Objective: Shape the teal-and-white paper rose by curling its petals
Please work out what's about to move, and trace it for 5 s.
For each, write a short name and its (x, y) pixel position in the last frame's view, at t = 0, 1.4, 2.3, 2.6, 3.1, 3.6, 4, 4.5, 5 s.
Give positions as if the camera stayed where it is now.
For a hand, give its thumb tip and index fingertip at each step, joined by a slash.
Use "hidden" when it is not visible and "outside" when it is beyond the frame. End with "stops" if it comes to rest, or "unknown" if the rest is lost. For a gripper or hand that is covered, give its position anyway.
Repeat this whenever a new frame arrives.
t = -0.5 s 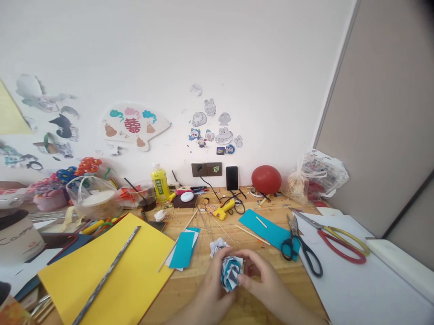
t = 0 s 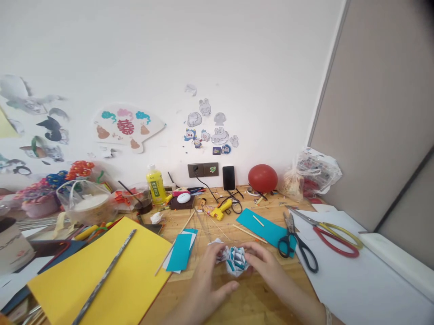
teal-and-white paper rose: (235, 261) (240, 248) (237, 250) stops
left hand: (232, 281)/(226, 247) (229, 262)/(227, 236) (234, 266)/(234, 240) (223, 249)/(236, 245) (223, 245)/(234, 245) (225, 247)/(235, 246) (228, 250)/(231, 243) (227, 250)/(227, 241) (227, 251)/(232, 242)
right hand: (243, 253)/(237, 249) (240, 258)/(236, 237) (240, 274)/(240, 238) (243, 263)/(242, 249) (246, 263)/(242, 263) (244, 263)/(242, 266) (246, 260)/(243, 264) (249, 259)/(246, 264) (250, 257)/(247, 261)

